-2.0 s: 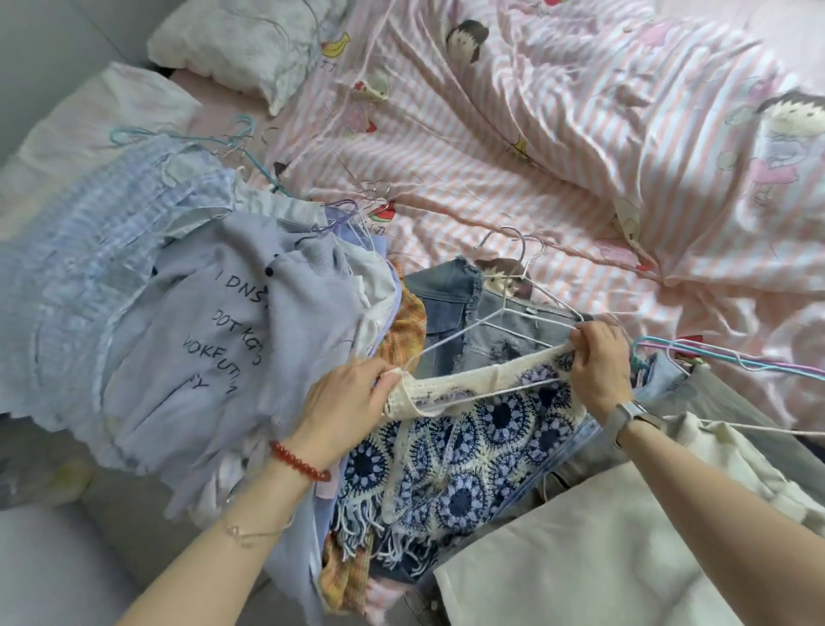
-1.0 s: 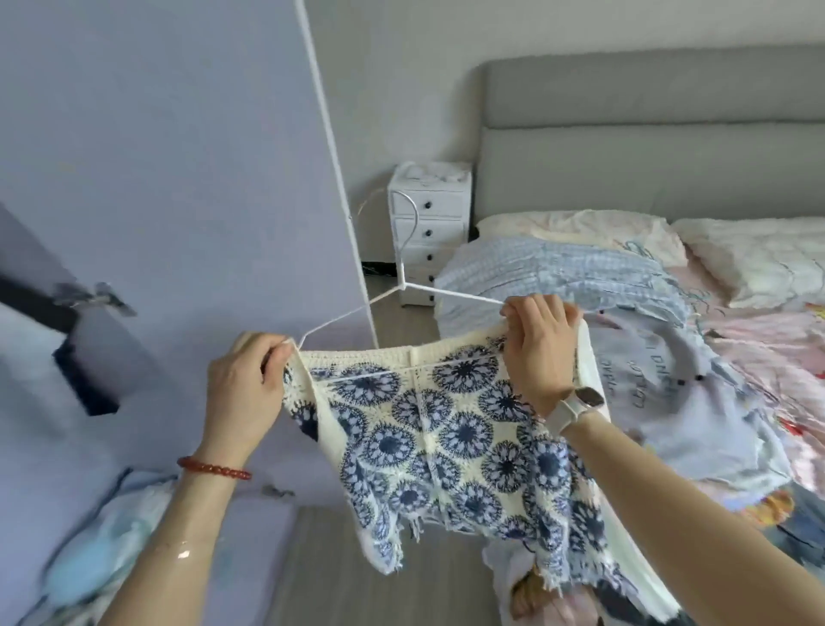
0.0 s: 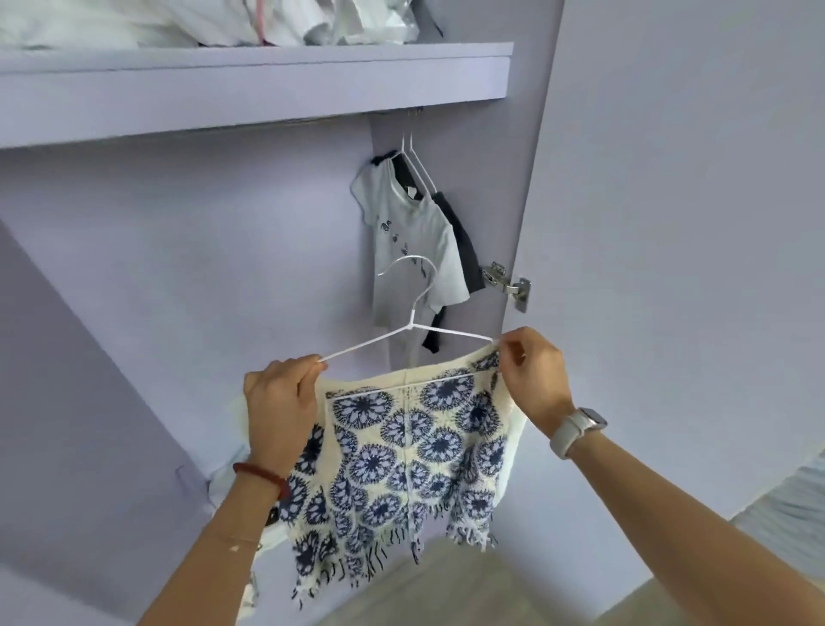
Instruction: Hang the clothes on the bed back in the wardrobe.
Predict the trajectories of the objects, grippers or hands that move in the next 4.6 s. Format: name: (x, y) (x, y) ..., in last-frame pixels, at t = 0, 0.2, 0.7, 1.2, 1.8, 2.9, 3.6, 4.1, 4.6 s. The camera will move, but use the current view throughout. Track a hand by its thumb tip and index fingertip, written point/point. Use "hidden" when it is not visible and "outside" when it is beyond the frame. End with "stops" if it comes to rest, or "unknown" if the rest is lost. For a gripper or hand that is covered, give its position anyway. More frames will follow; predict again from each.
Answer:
blue and cream crochet top on hanger: (400, 452) (385, 459) (335, 425) (382, 311) (397, 258) hidden hidden hidden hidden
left hand: (318, 366)/(323, 364) (295, 369)/(302, 368) (241, 334)/(238, 323) (331, 174)/(327, 122) (313, 160)/(312, 88) outside outside outside unknown
right hand: (504, 343)/(499, 343) (494, 340)/(485, 333) (436, 333)/(436, 338) (439, 235)/(437, 243) (417, 201)/(419, 208) outside unknown

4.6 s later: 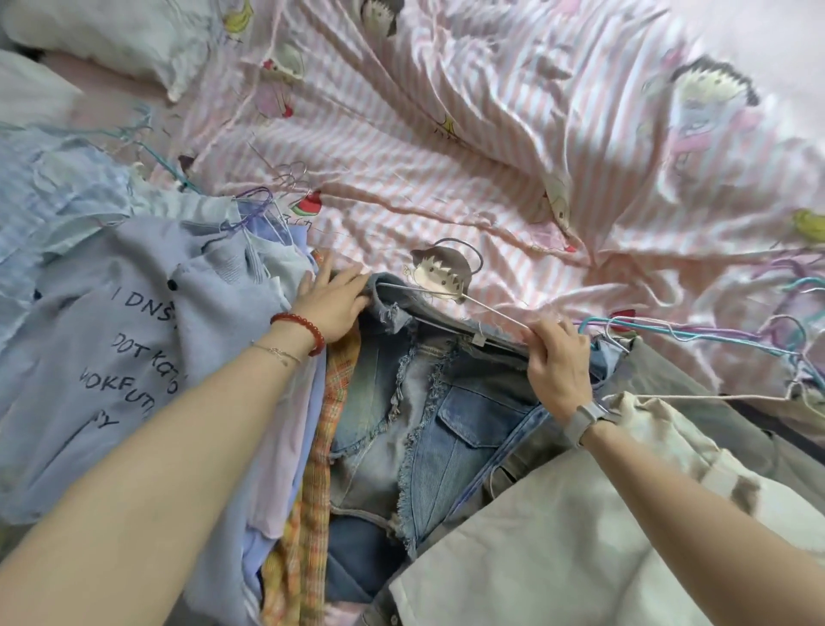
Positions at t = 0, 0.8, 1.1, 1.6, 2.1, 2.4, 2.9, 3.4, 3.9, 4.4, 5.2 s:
frayed denim jacket on hanger: (432, 413) (353, 502) outside hidden hidden hidden hidden hidden hidden hidden hidden
left hand: (365, 291)/(366, 267) (219, 431)/(227, 442) outside unknown
right hand: (529, 326)/(526, 341) (450, 299)/(451, 300) outside/(3, 264) unknown

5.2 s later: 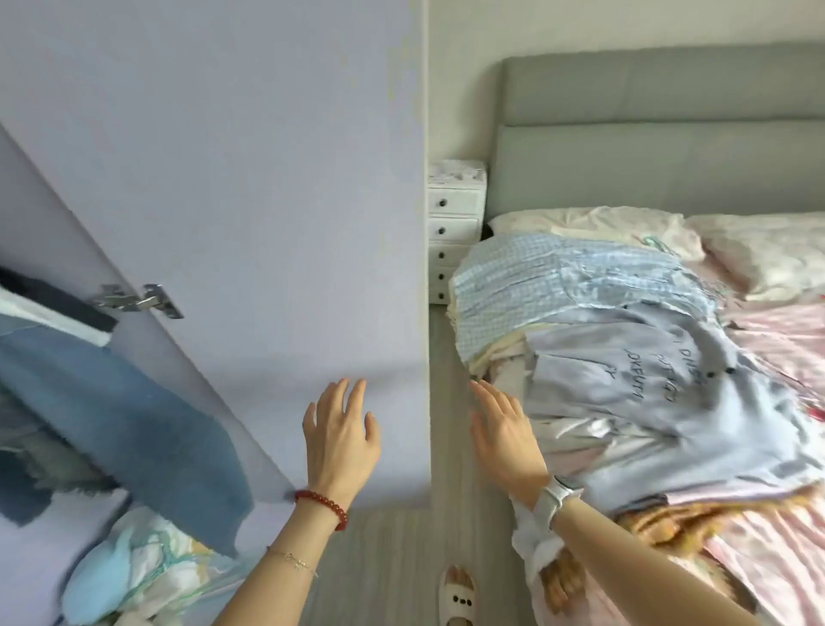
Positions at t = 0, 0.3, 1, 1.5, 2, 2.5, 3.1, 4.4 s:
gray lettered sweater on purple hanger: (657, 381) (657, 381) (657, 381) (675, 385) (722, 389) (696, 476) (408, 552) outside
left hand: (370, 417)/(365, 401) (585, 444)/(580, 427) (737, 459)/(738, 437) (737, 450)/(731, 440) (772, 343)/(773, 315) (706, 452)/(710, 464) (349, 489)/(343, 517) outside
right hand: (473, 410)/(471, 390) (686, 499)/(691, 470) outside (797, 434)/(791, 443) outside outside (478, 452)/(487, 461) outside

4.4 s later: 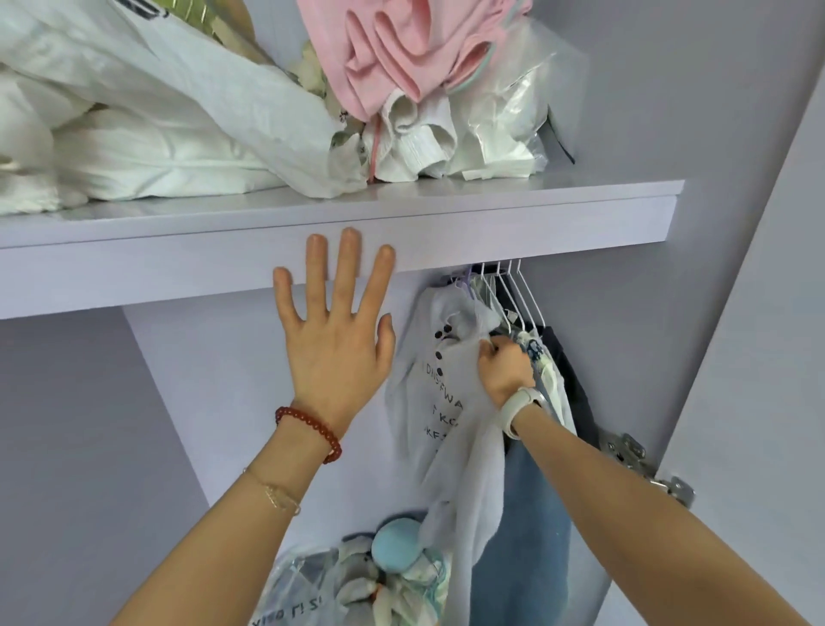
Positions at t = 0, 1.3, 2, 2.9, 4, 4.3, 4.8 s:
left hand: (376, 304)/(377, 239) outside unknown

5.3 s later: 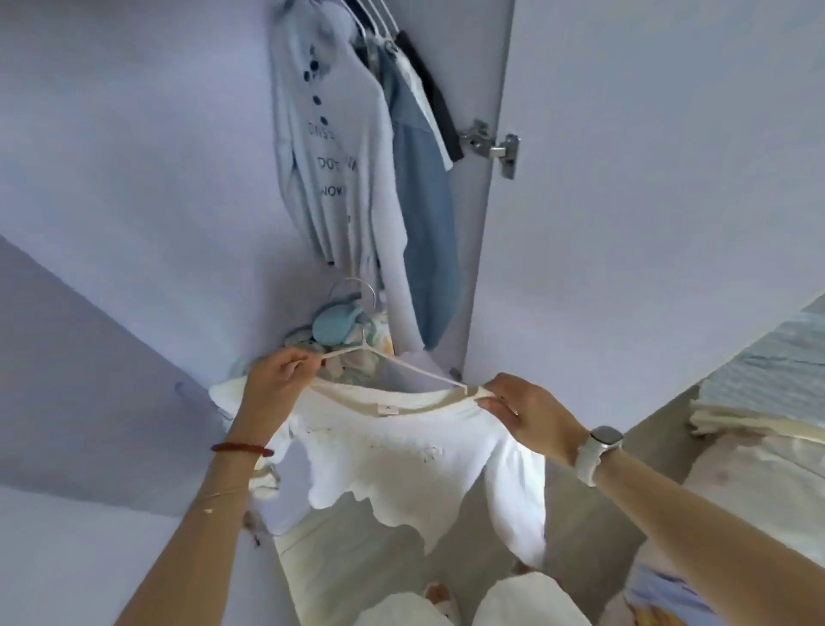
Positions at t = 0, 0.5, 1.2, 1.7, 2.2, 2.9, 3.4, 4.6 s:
white embellished long-sleeve shirt on hanger: (400, 458) (325, 346) (312, 180) (332, 161) (333, 146) stops
white T-shirt with pink print and tag on hanger: (761, 497) (761, 497) (761, 497) (761, 497) (761, 497) (761, 497) outside outside
left hand: (327, 358)/(317, 368) (158, 204)/(112, 178) outside (202, 41)/outside (443, 361)/(445, 322) outside outside outside
right hand: (476, 391)/(478, 393) (337, 211)/(351, 221) (315, 44)/(322, 56) (357, 92)/(351, 62) (551, 353)/(550, 337) outside outside outside

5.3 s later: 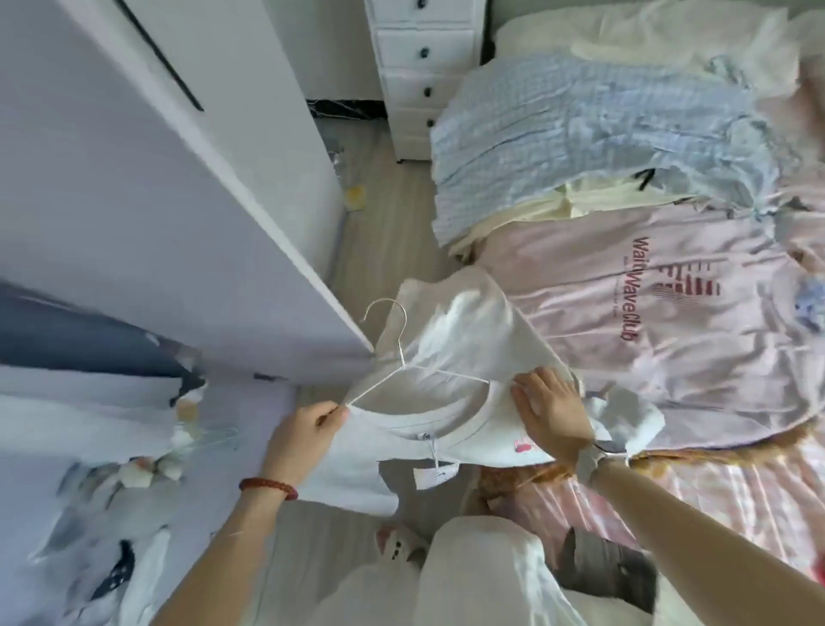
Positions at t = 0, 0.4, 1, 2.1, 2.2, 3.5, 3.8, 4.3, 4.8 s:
white T-shirt with pink print and tag on hanger: (445, 400) (182, 537) outside outside outside hidden hidden hidden hidden
pink T-shirt with red lettering on hanger: (651, 310) (651, 310) (651, 310) (651, 310) (651, 310) (651, 310) (568, 315) (566, 313) (555, 355)
left hand: (349, 404)/(336, 429) (12, 563)/(44, 562) unknown
right hand: (517, 384)/(518, 387) (240, 453)/(248, 448) outside outside outside (792, 387)/(807, 384) (817, 372)/(810, 375) (816, 331)/(794, 336) (820, 417)/(790, 424)

